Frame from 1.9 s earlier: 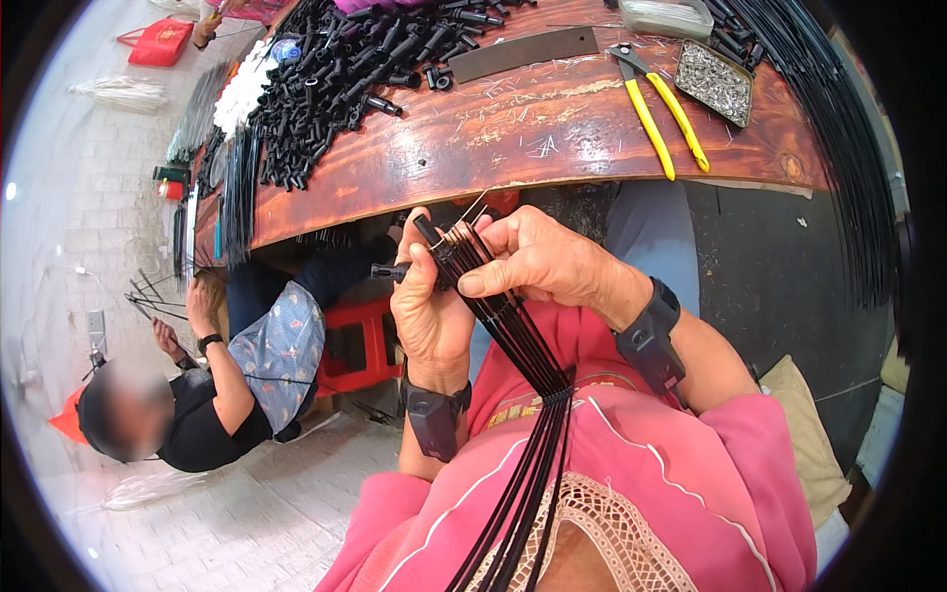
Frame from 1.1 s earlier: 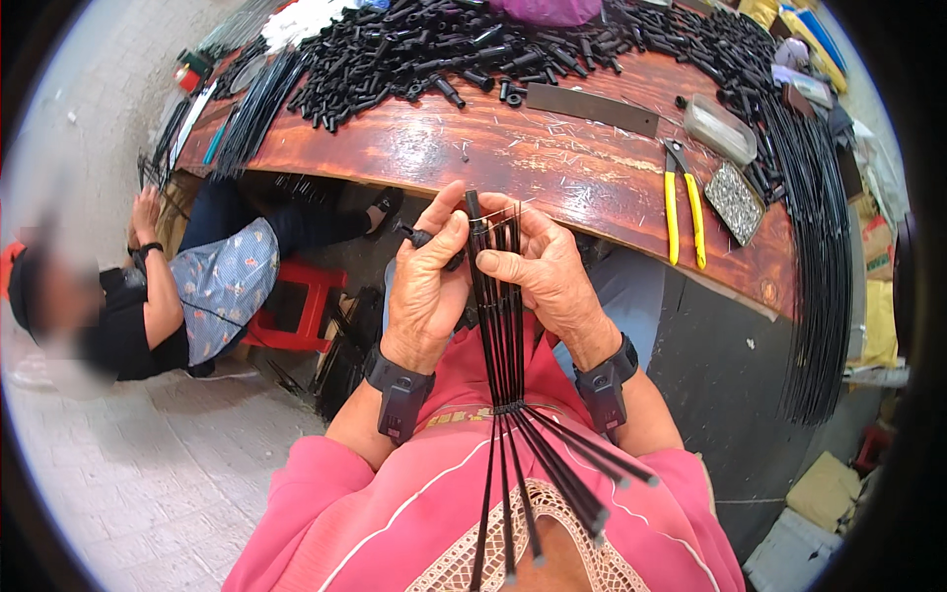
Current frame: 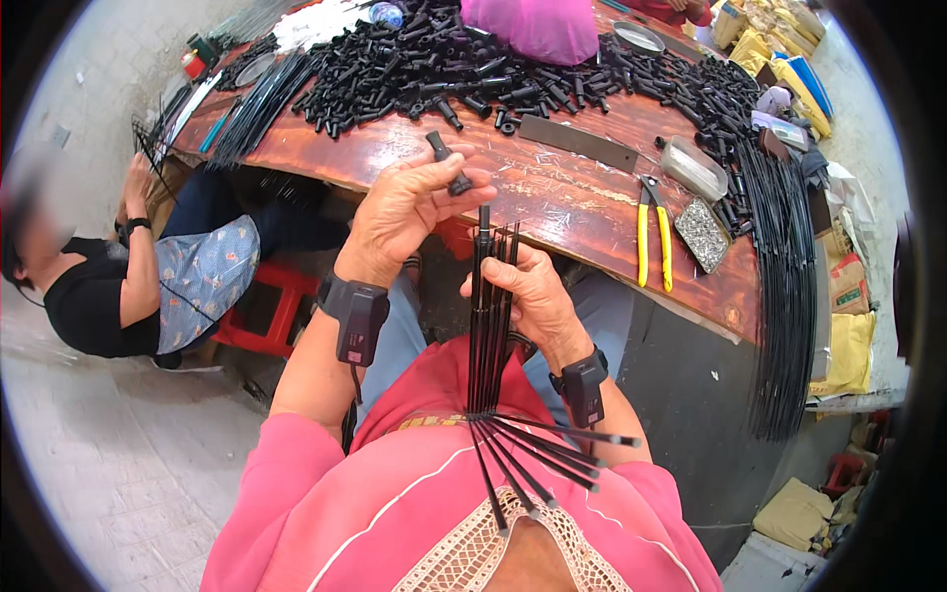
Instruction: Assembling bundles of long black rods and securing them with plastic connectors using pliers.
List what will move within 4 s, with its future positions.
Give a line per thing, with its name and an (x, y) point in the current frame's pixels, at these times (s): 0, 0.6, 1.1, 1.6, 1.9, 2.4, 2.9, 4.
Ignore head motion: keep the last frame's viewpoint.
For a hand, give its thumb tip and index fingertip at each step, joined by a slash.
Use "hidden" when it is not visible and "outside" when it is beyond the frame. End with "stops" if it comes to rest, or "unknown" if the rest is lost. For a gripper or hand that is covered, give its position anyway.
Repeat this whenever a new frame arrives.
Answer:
black plastic connector: (448, 163) (469, 175) (491, 187) (483, 178) (481, 187) (480, 192) (481, 195) (473, 195)
left hand: (441, 151)/(459, 146) (480, 176)/(487, 167) (481, 191)/(482, 169) (483, 182)/(488, 165) (476, 193)/(493, 167) (476, 202)/(492, 165) (476, 244)/(497, 178) (465, 243)/(460, 163)

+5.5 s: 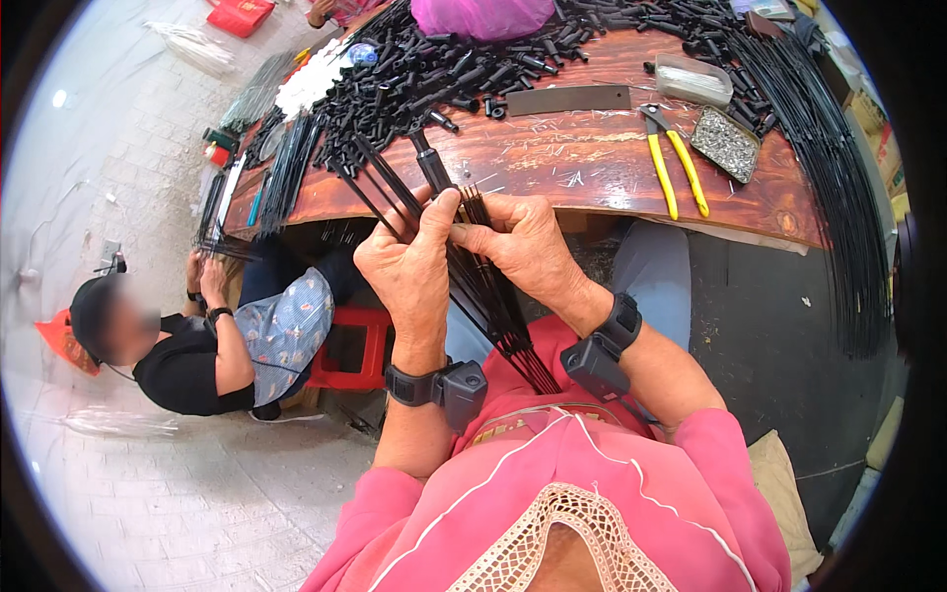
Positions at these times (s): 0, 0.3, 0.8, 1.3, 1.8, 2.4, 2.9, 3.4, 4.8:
bundle of long black rods: (466, 281) (461, 290) (460, 280) (455, 284) (444, 291) (448, 285) (452, 283) (449, 288) (427, 284)
black plastic connector: (432, 166) (420, 174) (416, 178) (409, 184) (407, 186) (396, 181) (401, 181) (390, 188) (368, 192)
left hand: (445, 195)/(432, 188) (436, 200)/(430, 197) (420, 207)/(423, 202) (404, 221)/(413, 208) (403, 215)/(415, 211) (396, 197)/(407, 205) (394, 201)/(411, 208) (388, 215)/(410, 210) (354, 220)/(395, 205)
right hand: (456, 228)/(451, 227) (444, 237)/(435, 226) (448, 244)/(473, 257) (450, 244)/(472, 267) (439, 246)/(460, 269) (435, 240)/(462, 270) (436, 238)/(461, 263) (425, 245)/(430, 244) (411, 245)/(431, 258)

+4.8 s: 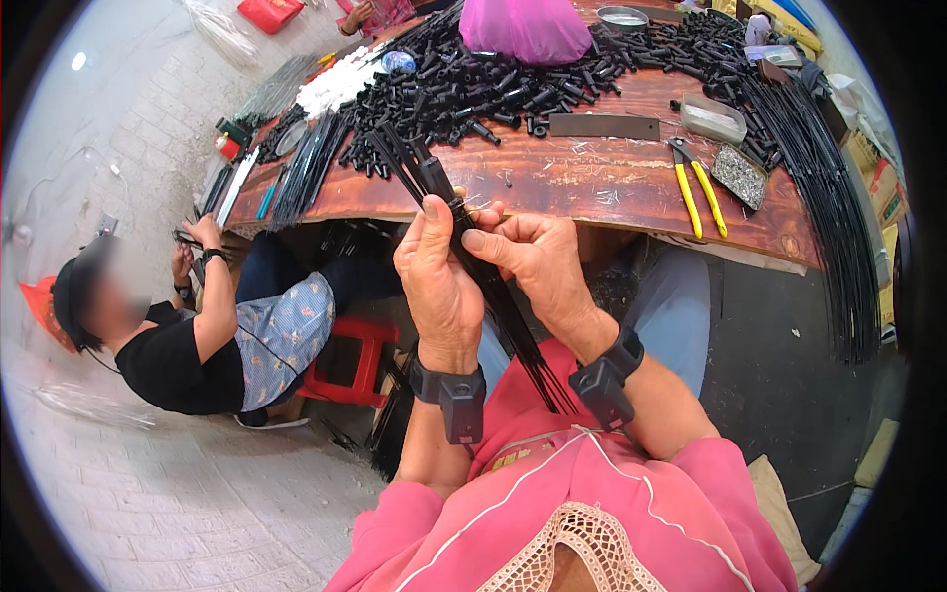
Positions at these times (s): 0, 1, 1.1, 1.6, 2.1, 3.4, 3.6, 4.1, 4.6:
bundle of long black rods: (482, 278) (486, 275) (484, 273) (489, 277) (500, 288) (485, 275) (487, 271) (480, 269) (486, 263)
black plastic connector: (435, 178) (441, 190) (440, 189) (443, 193) (459, 196) (447, 192) (453, 188) (435, 198) (448, 191)
left hand: (420, 202)/(458, 196) (426, 214)/(461, 204) (425, 215)/(464, 205) (429, 218)/(470, 207) (439, 226)/(499, 214) (438, 221)/(494, 223) (445, 216)/(498, 223) (426, 223)/(478, 240) (418, 213)/(497, 219)
right hand: (470, 237)/(485, 254) (476, 249)/(473, 237) (476, 251)/(473, 239) (479, 242)/(495, 250) (501, 273)/(508, 253) (514, 230)/(504, 252) (511, 236)/(495, 245) (677, 203)/(698, 202) (691, 179)/(682, 183)

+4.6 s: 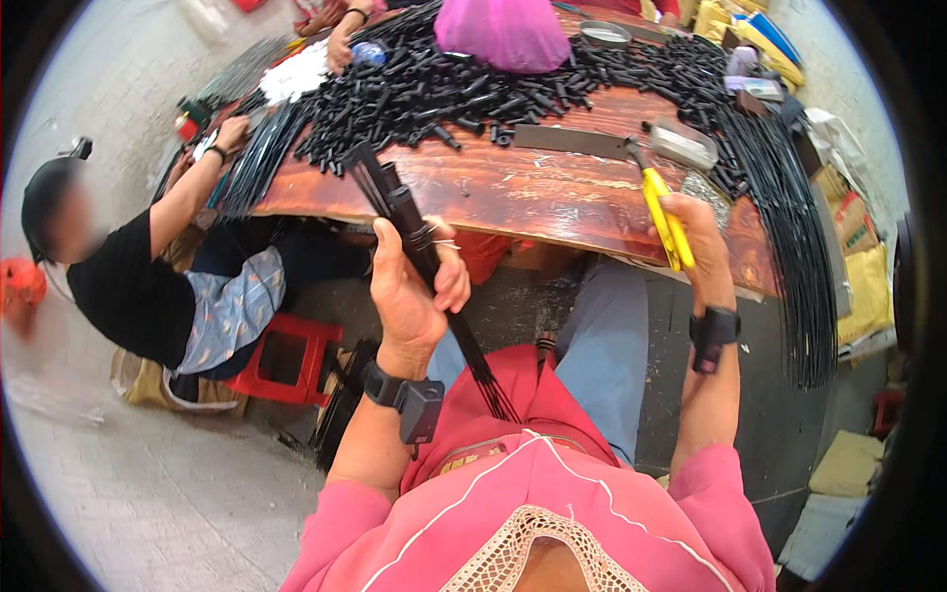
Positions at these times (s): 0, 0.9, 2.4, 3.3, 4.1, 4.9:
bundle of long black rods: (435, 278) (460, 281) (462, 286) (449, 292) (429, 291) (399, 281)
black plastic connector: (401, 200) (440, 199) (449, 217) (426, 221) (400, 222) (372, 221)
yellow-handled pliers: (656, 200) (531, 250) (546, 267) (527, 278) (495, 265) (451, 243)
left hand: (368, 221)/(450, 232) (396, 218)/(497, 224) (515, 279)/(504, 237) (378, 232)/(497, 251) (358, 234)/(461, 230) (335, 236)/(423, 222)
right hand: (654, 203)/(643, 205) (560, 250)/(550, 207) (576, 290)/(592, 246) (582, 289)/(581, 267) (546, 284)/(546, 259) (507, 255)/(469, 200)

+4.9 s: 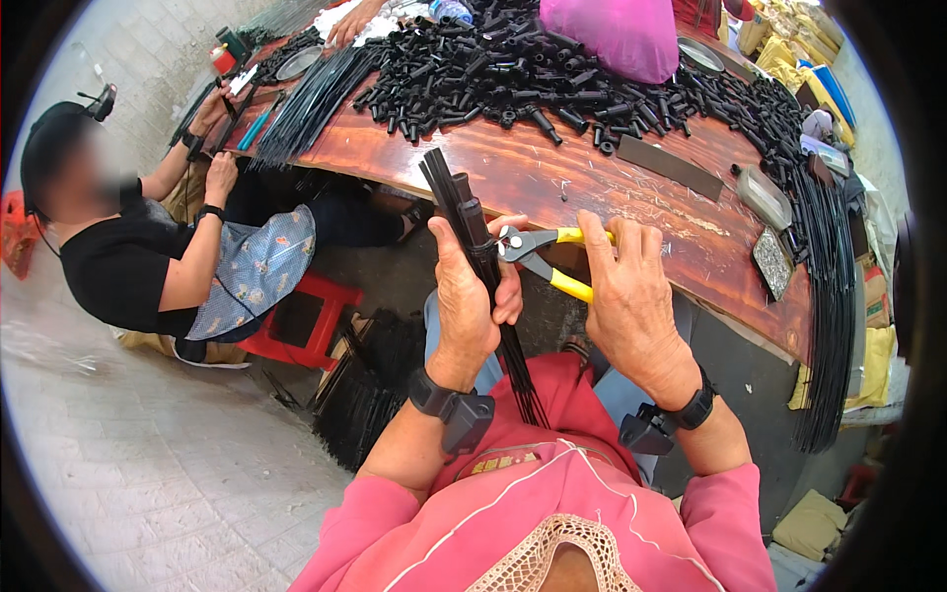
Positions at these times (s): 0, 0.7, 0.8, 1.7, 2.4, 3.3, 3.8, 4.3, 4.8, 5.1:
bundle of long black rods: (491, 289) (457, 269) (454, 269) (488, 285) (564, 326) (599, 344) (581, 322) (568, 317) (566, 299) (565, 313)
black plastic connector: (471, 212) (438, 212) (436, 214) (486, 241) (567, 274) (600, 286) (575, 241) (562, 236) (554, 230) (546, 229)
yellow-handled pliers: (555, 256) (512, 261) (514, 261) (587, 273) (646, 359) (666, 359) (634, 309) (619, 303) (739, 259) (779, 236)
left hand: (425, 221)/(524, 224) (399, 223)/(480, 220) (396, 226)/(478, 220) (535, 295)/(524, 231) (616, 347)/(611, 287) (574, 332)/(641, 294) (527, 244)/(620, 268) (516, 244)/(605, 254) (518, 230)/(601, 236) (513, 232)/(593, 237)
right hand: (608, 281)/(589, 215) (551, 288)/(541, 236) (554, 281)/(541, 239) (641, 299)/(616, 248) (662, 427)/(645, 397) (701, 422)/(675, 417) (655, 345)/(664, 292) (639, 316)/(659, 287) (739, 291)/(749, 276) (774, 269)/(777, 258)

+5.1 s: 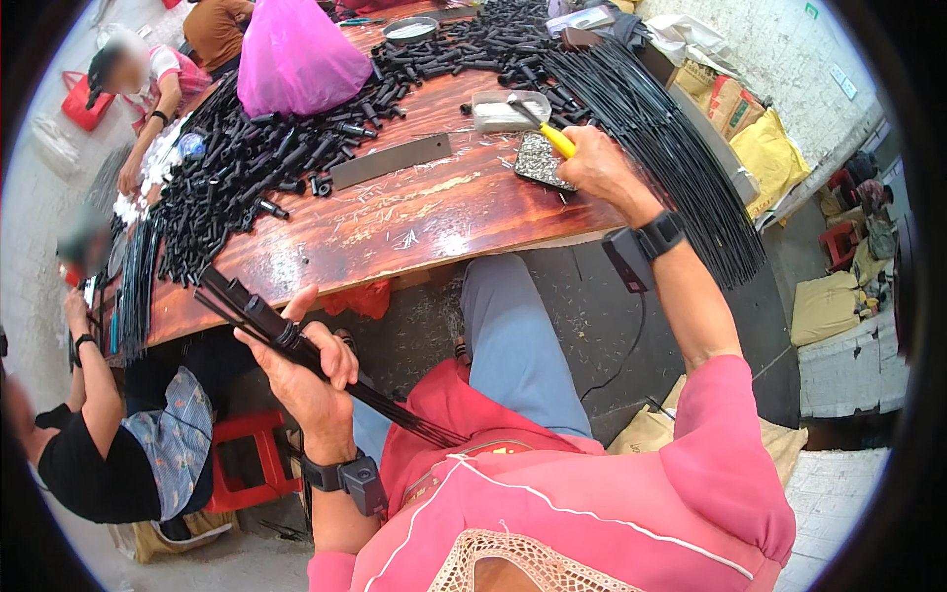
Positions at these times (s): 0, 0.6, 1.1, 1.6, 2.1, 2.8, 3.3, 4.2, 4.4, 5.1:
black plastic connector: (262, 314) (275, 297) (282, 290) (266, 317) (266, 321) (273, 312) (276, 309) (276, 317) (270, 322) (258, 320)
yellow-handled pliers: (546, 130) (531, 131) (493, 163) (363, 258) (320, 263) (347, 269) (372, 276) (372, 333) (328, 266) (368, 315)
left hand: (235, 336)/(313, 287) (245, 327)/(330, 282) (244, 326)/(334, 277) (319, 344)/(306, 296) (321, 352)/(315, 296) (243, 352)/(312, 295) (244, 349)/(316, 289) (248, 354)/(315, 293) (237, 359)/(314, 288) (232, 349)/(327, 303)
right hand: (561, 163)/(559, 150) (556, 146)/(549, 141) (464, 214)/(460, 196) (333, 327)/(325, 306) (333, 345)/(317, 324) (321, 329)/(308, 314) (326, 328)/(315, 316) (334, 339)/(318, 324) (319, 327)/(310, 319) (421, 310)/(389, 283)

